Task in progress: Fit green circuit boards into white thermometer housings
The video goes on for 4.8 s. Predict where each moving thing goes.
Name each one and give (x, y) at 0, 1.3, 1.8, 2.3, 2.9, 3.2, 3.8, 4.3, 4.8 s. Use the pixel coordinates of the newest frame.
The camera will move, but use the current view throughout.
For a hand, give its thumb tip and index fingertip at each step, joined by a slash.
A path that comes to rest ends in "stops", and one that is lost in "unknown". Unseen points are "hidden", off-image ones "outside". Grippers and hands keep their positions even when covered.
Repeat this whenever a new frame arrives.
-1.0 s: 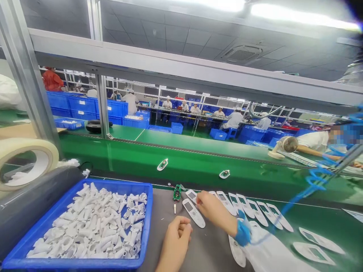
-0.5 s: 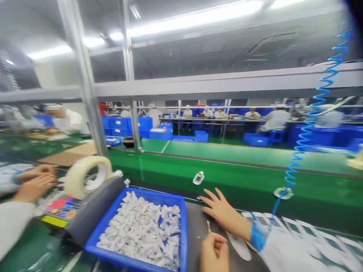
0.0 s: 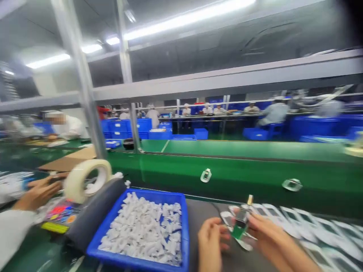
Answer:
green circuit board with display and probe: (240, 223) (276, 260) (245, 232) (221, 221) (218, 223) (228, 229) (243, 239) (246, 237) (244, 241)
right hand: (246, 215)/(233, 211) (276, 265)/(243, 243) (257, 243)/(257, 253) (234, 227)/(231, 226) (213, 200)/(211, 199) (235, 223)/(230, 222) (254, 248)/(252, 252) (251, 237)/(251, 248) (287, 246)/(291, 263)

